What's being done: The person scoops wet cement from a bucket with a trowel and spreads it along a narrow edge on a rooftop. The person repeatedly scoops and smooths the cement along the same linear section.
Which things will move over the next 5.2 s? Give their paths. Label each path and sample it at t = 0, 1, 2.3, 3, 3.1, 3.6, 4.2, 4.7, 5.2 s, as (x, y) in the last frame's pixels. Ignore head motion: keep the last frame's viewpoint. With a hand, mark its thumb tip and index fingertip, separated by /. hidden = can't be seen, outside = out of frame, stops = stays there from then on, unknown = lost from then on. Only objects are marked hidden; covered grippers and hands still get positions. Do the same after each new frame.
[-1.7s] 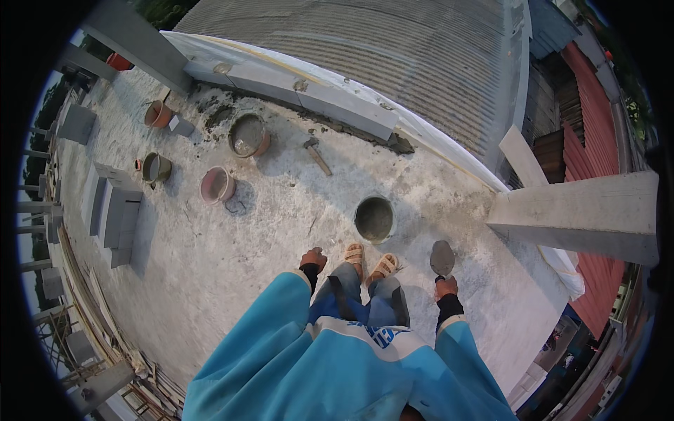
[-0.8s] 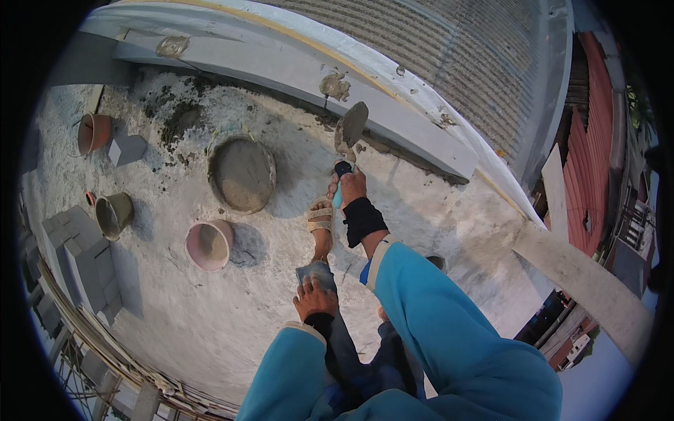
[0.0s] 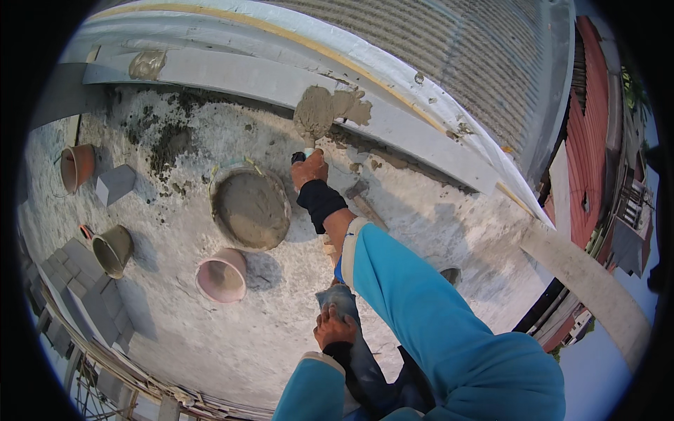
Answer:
trowel with light blue handle: (313, 121) (372, 133) (449, 344) (509, 278) (501, 264) (501, 216) (478, 235) (454, 248) (463, 230)
pale green-white cement bucket: (451, 277) (451, 277) (428, 277) (472, 257) (470, 248) (480, 248) (472, 251) (469, 255) (466, 252)
left hand: (346, 317)/(331, 304) (345, 320)/(331, 309) (406, 267)/(396, 258) (456, 258)/(445, 255) (451, 252)/(439, 247) (453, 247)/(444, 243) (457, 242)/(449, 235) (455, 249)/(447, 243) (458, 249)/(452, 243)
right hand: (297, 163)/(314, 157) (377, 174)/(386, 163) (438, 359)/(437, 361) (500, 303)/(499, 304) (497, 287)/(498, 285) (504, 239)/(506, 230) (488, 252)/(491, 242) (462, 255)/(463, 250) (479, 241)/(478, 232)

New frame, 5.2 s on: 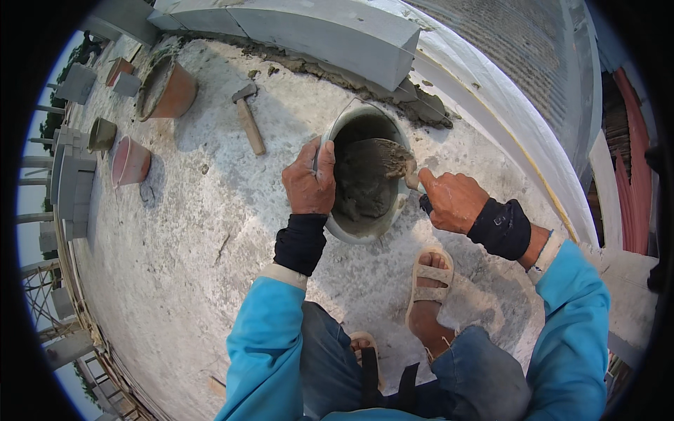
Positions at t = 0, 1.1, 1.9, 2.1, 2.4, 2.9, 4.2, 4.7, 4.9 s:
trowel with light blue handle: (390, 163) (392, 180) (396, 172) (352, 207) (352, 196) (370, 190) (468, 132) (481, 127) (452, 179)
pale green-white cement bucket: (363, 174) (356, 175) (356, 174) (357, 177) (353, 172) (341, 169) stops
left hand: (330, 144)/(323, 139) (319, 154)/(313, 148) (311, 151)/(308, 147) (314, 153)/(310, 149) (302, 147)/(298, 145) (284, 148)/(285, 148) (276, 146)/(284, 151) stops
right hand: (438, 205)/(435, 185) (432, 213)/(432, 196) (427, 214)/(427, 198) (381, 243)/(379, 232) (380, 240)/(376, 230) (407, 240)/(409, 233) (485, 175)/(487, 160) (487, 181)/(493, 163) (466, 210)/(463, 209)

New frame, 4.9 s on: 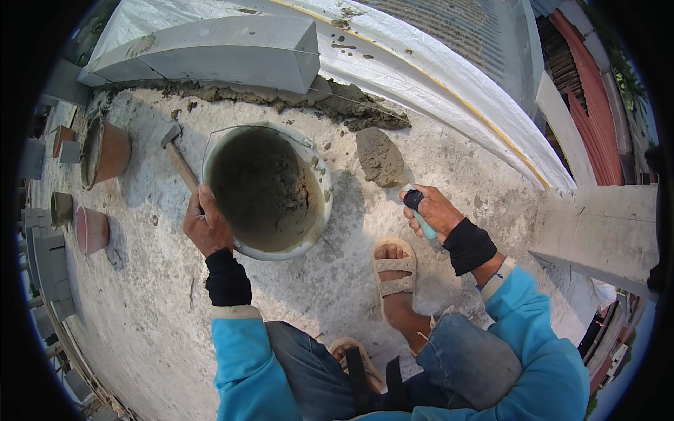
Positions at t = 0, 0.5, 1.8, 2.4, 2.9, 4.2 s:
trowel with light blue handle: (385, 166) (383, 133) (320, 180) (298, 156) (315, 195) (296, 185)
pale green-white cement bucket: (264, 191) (269, 190) (288, 191) (280, 196) (287, 198) (269, 197)
left hand: (200, 187)/(210, 186) (205, 184)/(213, 181) (253, 179)/(245, 175) (230, 181)/(227, 178) (237, 187)/(234, 182) (213, 191)/(212, 191)
right hand: (408, 194)/(405, 193) (393, 169)/(393, 178) (356, 200)/(359, 192) (343, 190)/(345, 177) (359, 207)/(356, 191) (374, 214)/(361, 194)

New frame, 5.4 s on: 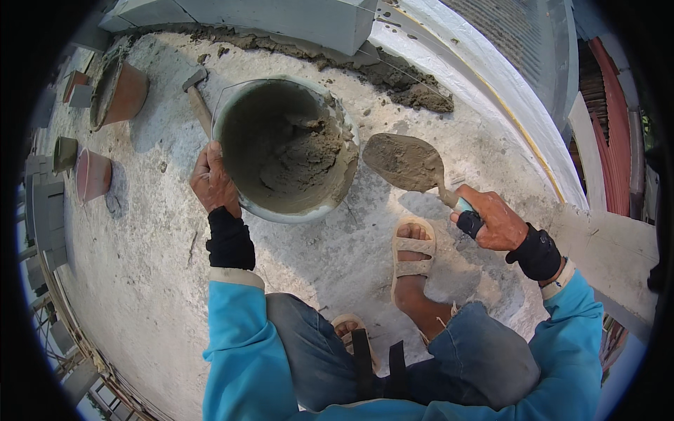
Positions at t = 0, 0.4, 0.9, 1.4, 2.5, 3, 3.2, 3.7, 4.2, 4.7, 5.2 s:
trowel with light blue handle: (417, 168) (350, 166) (358, 152) (478, 106) (464, 101) (446, 162) (448, 133) (438, 117) (388, 97) (456, 145) (454, 91)
pale green-white cement bucket: (284, 149) (336, 149) (315, 142) (292, 146) (297, 144) (300, 144) (300, 144) (302, 143) (303, 142) (298, 145) (298, 144)
left hand: (211, 143)/(224, 142) (305, 117)/(296, 110) (252, 119)/(259, 120) (217, 136)/(232, 138) (226, 127)/(238, 131) (230, 126)/(243, 131) (230, 126)/(243, 132) (233, 120)/(244, 126) (236, 121)/(246, 126) (226, 127)/(238, 135) (228, 126)/(239, 134)
right hand: (459, 224)/(455, 200) (383, 198)/(380, 180) (403, 204)/(403, 184) (493, 146)/(499, 134) (480, 144)/(478, 123) (454, 204)/(450, 191) (452, 168)/(439, 165) (452, 151)/(454, 159) (392, 133)/(400, 142) (476, 195)/(476, 181) (456, 120)/(458, 124)

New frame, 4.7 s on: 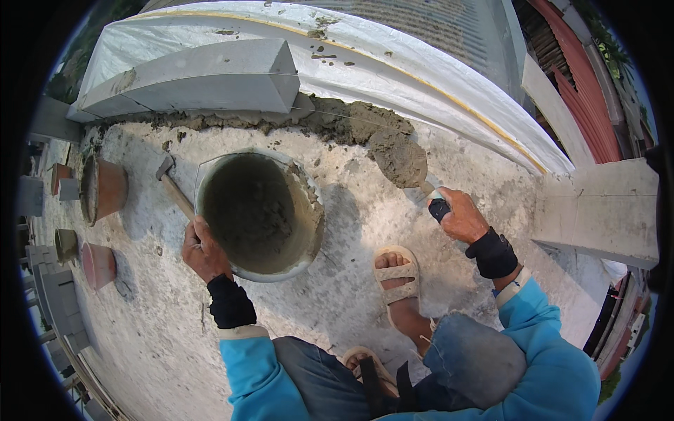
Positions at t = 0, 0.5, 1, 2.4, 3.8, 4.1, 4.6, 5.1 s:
trowel with light blue handle: (405, 166) (390, 114) (345, 145) (295, 228) (252, 319) (195, 360) (53, 270) (47, 253)
pale green-white cement bucket: (259, 215) (259, 214) (261, 214) (252, 220) (192, 312) (154, 377) (163, 419) (113, 376)
left hand: (195, 217)/(208, 219) (197, 216)/(209, 218) (200, 217)/(207, 219) (198, 236)/(208, 237) (193, 350)/(206, 350) (162, 402)/(168, 401) outside (112, 391)/(120, 395)
right hand: (438, 208)/(435, 194) (400, 142)/(404, 144) (369, 188)/(367, 169) (344, 253)/(349, 249) outside (213, 420)/outside (49, 282)/(50, 272) (45, 248)/(47, 247)

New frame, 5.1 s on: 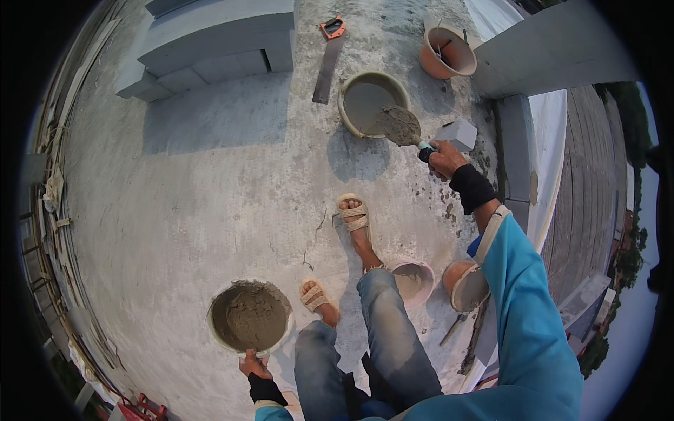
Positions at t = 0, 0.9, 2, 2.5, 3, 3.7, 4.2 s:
trowel with light blue handle: (403, 129) (395, 99) (291, 383) (326, 417) outside outside (423, 419)
pale green-white cement bucket: (251, 318) (298, 162) (285, 377) (322, 407) (342, 420) (410, 419) (435, 413)
left hand: (249, 348)/(243, 346) (286, 190)/(281, 191) (315, 393)/(312, 388) (341, 411)/(344, 406) (353, 420)/(354, 414) (414, 420)/(414, 416) (432, 415)/(431, 410)
right hand: (431, 160)/(426, 157) (433, 120)/(426, 121) (303, 379)/(291, 375) (319, 417)/(319, 413) outside outside outside

